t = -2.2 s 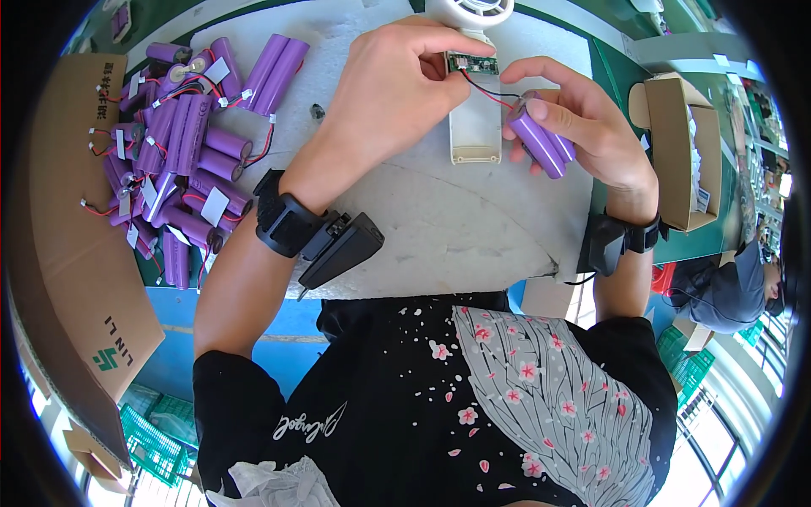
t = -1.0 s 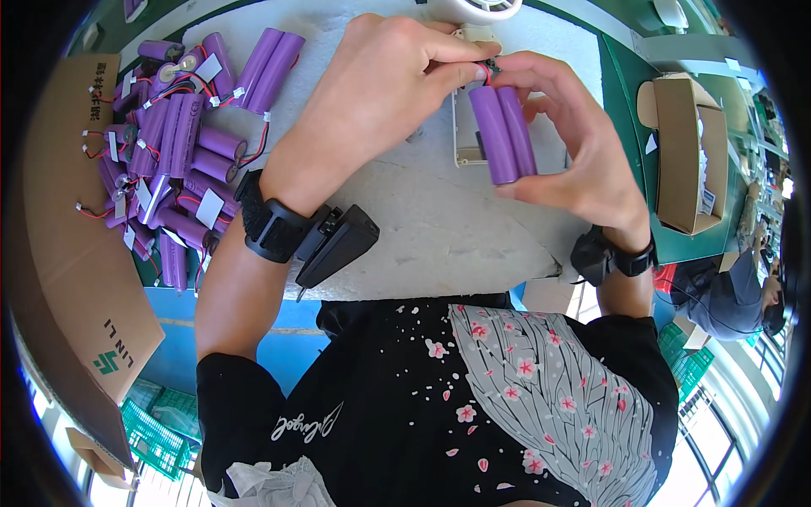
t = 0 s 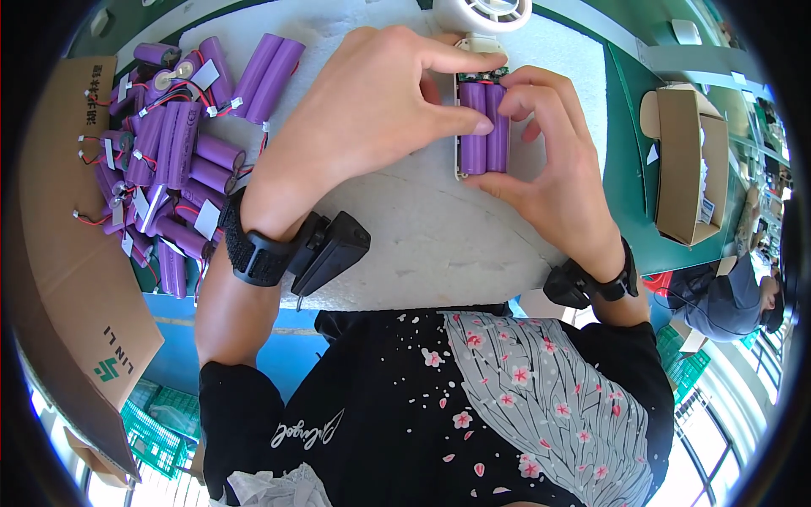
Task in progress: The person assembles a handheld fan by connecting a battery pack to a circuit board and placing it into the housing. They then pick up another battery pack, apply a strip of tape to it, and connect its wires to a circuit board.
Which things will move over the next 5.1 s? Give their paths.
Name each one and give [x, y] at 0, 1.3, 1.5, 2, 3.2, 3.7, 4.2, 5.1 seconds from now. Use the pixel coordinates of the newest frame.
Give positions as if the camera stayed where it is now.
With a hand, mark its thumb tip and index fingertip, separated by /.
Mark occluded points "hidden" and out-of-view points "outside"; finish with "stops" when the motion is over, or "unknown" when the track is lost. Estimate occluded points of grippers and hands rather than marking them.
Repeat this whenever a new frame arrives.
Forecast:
white handheld fan housing: [482, 84] outside stops
purple two-cell battery pack: [483, 127] outside stops
white handheld fan housing: hidden outside outside [548, 58] [521, 113] [509, 144] [518, 99] [505, 100]
purple two-cell battery pack: hidden [156, 96] [156, 96] [156, 96] [449, 23] [319, 107] [605, 142] [552, 146]
purple two-cell battery pack: [215, 71] [215, 71] [215, 71] [215, 71] [359, 50] [286, 72] [280, 86] [280, 86]
small green circuit board: hidden hidden hidden hidden [503, 93] [496, 91] [489, 88] [468, 105]
left hand: [475, 110]/[494, 65] [488, 73]/[489, 33] [485, 77]/[482, 43] [526, 74]/[498, 40] [495, 106]/[496, 92] [499, 100]/[504, 82] [490, 103]/[492, 88] [478, 125]/[488, 102]

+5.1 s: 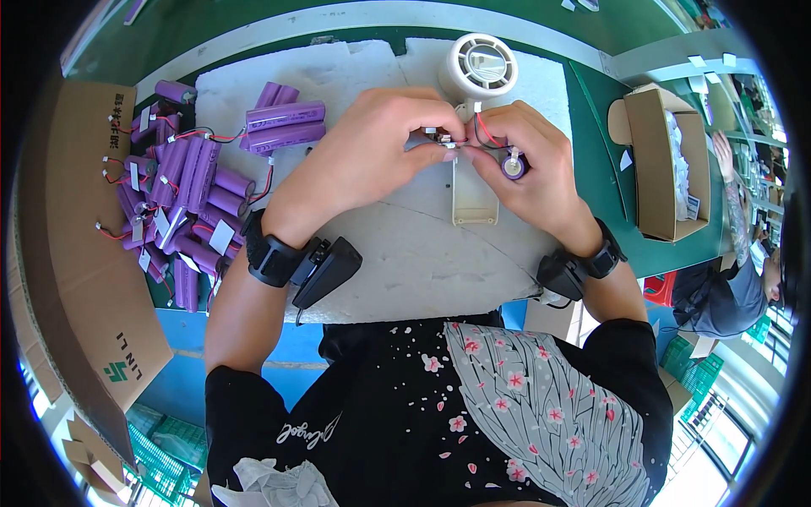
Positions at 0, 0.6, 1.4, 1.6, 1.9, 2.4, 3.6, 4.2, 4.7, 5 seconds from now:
purple two-cell battery pack: [513, 164] [502, 176] [506, 175] [528, 174] [527, 172] [530, 162] stops
small green circuit board: [441, 137] [446, 145] [438, 135] [437, 132] [442, 129] [434, 121] [447, 118] stops
left hand: [451, 153]/[458, 133] [434, 141]/[454, 127] [451, 158]/[452, 143] [451, 158]/[448, 145] [456, 150]/[456, 133] [463, 132]/[446, 131] [446, 150]/[460, 110] [449, 146]/[455, 109] [448, 150]/[452, 117] [448, 149]/[450, 113]
right hand: [472, 152]/[482, 135] [471, 162]/[472, 142] [463, 164]/[470, 139] [477, 152]/[484, 140] [478, 157]/[482, 150] [486, 136]/[488, 127] [477, 147]/[477, 139] [479, 147]/[478, 140] stops

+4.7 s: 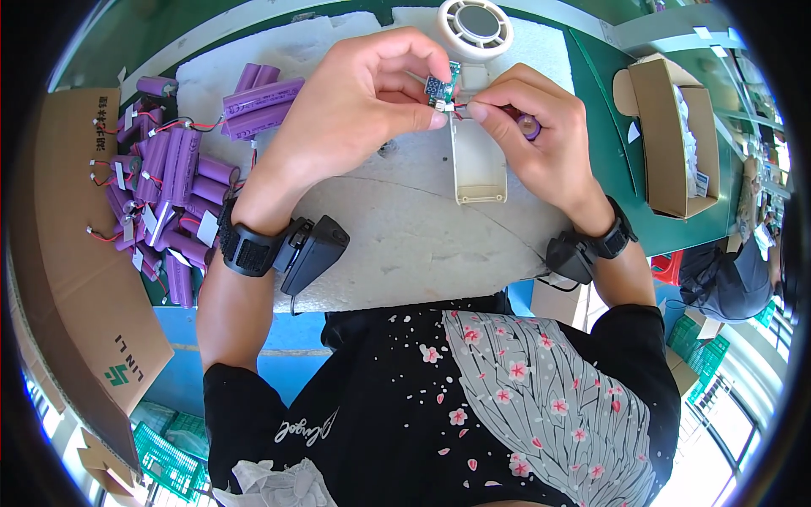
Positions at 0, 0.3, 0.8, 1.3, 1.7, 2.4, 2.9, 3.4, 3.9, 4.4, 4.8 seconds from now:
purple two-cell battery pack: [528, 125] [528, 125] [522, 130] [517, 120] [514, 116] [515, 112] [519, 116] [519, 113] [531, 120] stops
small green circuit board: [442, 87] [442, 86] [449, 82] [460, 93] [467, 92] [472, 91] [473, 92] [476, 94] [476, 100] stops
left hand: [441, 120]/[443, 85] [441, 119]/[441, 81] [443, 114]/[457, 77] [441, 115]/[471, 78] [442, 108]/[461, 73] [438, 104]/[456, 79] [436, 106]/[454, 82] [444, 104]/[458, 83] [457, 126]/[464, 87] [460, 128]/[466, 91] [464, 128]/[466, 92]
right hand: [478, 112]/[479, 105] [478, 110]/[479, 104] [473, 119]/[474, 111] [473, 113]/[487, 87] [468, 111]/[485, 77] [471, 107]/[483, 73] [472, 109]/[477, 72] [472, 105]/[475, 71] [487, 107]/[494, 87] [488, 114]/[491, 91] [484, 110]/[491, 84]

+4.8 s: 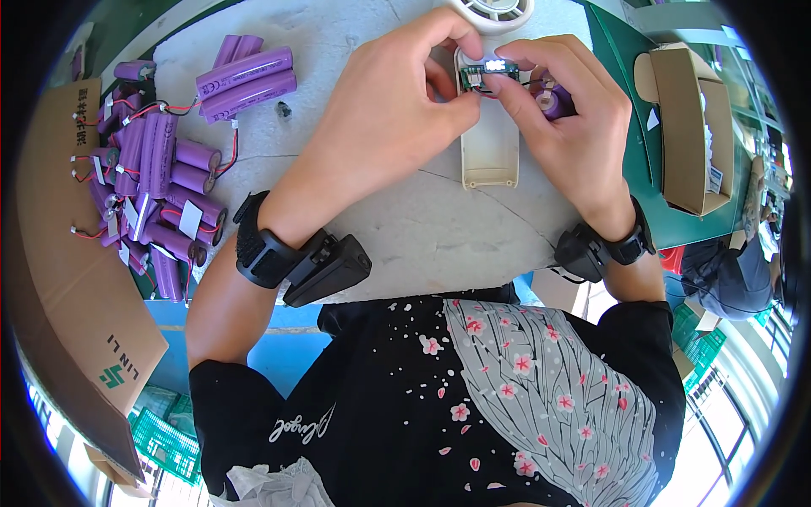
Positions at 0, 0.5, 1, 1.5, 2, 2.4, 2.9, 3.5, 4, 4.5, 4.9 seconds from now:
white handheld fan housing: [489, 86] [489, 88] [491, 89] [472, 79] [464, 41] [465, 44] [468, 41] [469, 49] [461, 45] [471, 42] [475, 40]
purple two-cell battery pack: [551, 99] [550, 100] [551, 88] [554, 118] [534, 68] [521, 76] [523, 72] [521, 75] [525, 72] [523, 107] [569, 113]
small green circuit board: [489, 75] [486, 75] [482, 74] [464, 62] [457, 43] [455, 55] [451, 52] [457, 55] [451, 54] [445, 53] [440, 56]
small white tape backing paper: hidden hidden hidden hidden [535, 68] [523, 72] [518, 65] [522, 66] [714, 107] hidden hidden
left hand: [474, 102]/[477, 62] [472, 92]/[473, 55] [459, 94]/[495, 66] [440, 79]/[476, 50] [439, 59]/[469, 32] [432, 72]/[464, 43] [438, 74]/[463, 39] [437, 72]/[463, 40] [431, 66]/[463, 36] [424, 71]/[459, 34] [433, 76]/[453, 39]
right hand: [498, 83]/[507, 55] [498, 82]/[504, 57] [499, 79]/[511, 43] [532, 132]/[498, 40] [553, 74]/[554, 63] [535, 100]/[537, 90] [535, 91]/[540, 87] [538, 90]/[537, 81] [713, 107]/[717, 96] [514, 129]/[484, 65] [575, 163]/[484, 48]

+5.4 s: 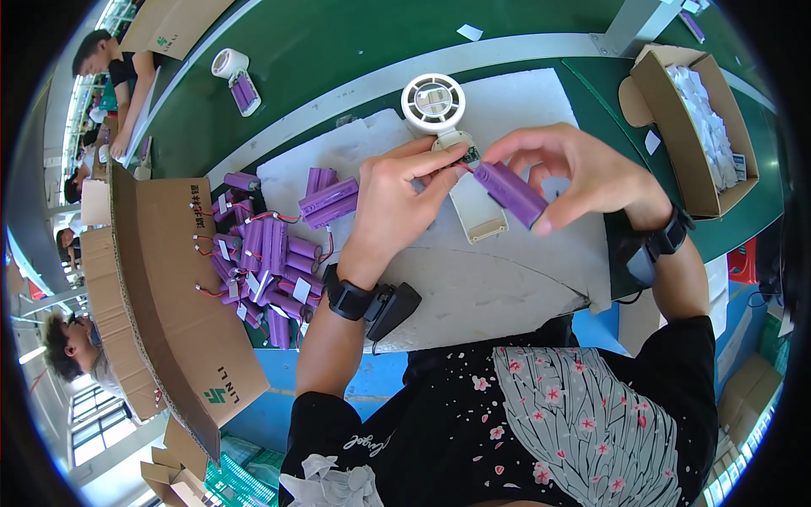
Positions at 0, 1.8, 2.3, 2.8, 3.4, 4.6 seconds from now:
white handheld fan housing: [457, 160] [433, 167] [429, 177] [318, 26] [318, 26] hidden
purple two-cell battery pack: [512, 194] [465, 203] [460, 210] [355, 29] hidden hidden
purple two-cell battery pack: [329, 203] [329, 203] [329, 203] [329, 203] [370, 89] [456, 149]
left hand: [454, 172]/[461, 143] [470, 195]/[469, 146] [478, 191]/[478, 138] [479, 154]/[464, 112] [481, 145]/[481, 118] [452, 171]/[458, 126]
right hand: [539, 233]/[486, 159] [500, 232]/[463, 171] [509, 229]/[473, 170] [368, 138]/[324, 103] [384, 99]/[356, 75] [496, 136]/[489, 111]

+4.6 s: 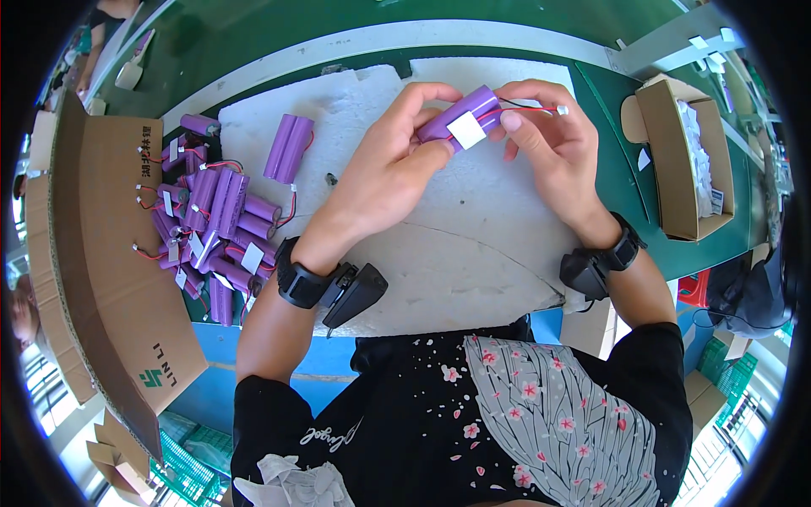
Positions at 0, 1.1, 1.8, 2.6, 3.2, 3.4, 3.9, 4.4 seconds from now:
purple two-cell battery pack: [460, 122] [455, 118] [469, 129] [477, 125] stops
left hand: [450, 144]/[463, 100] [426, 121]/[453, 90] [445, 107]/[468, 97] [475, 151]/[481, 82] [483, 160]/[493, 99] [484, 163]/[495, 106] [482, 162]/[490, 95] [481, 157]/[486, 87]
right hand: [508, 118]/[504, 92] [508, 122]/[507, 122] [520, 111]/[517, 106] [489, 148]/[486, 160] [488, 155]/[483, 165] [494, 157]/[483, 168] [499, 156]/[487, 172] [497, 150]/[482, 165]

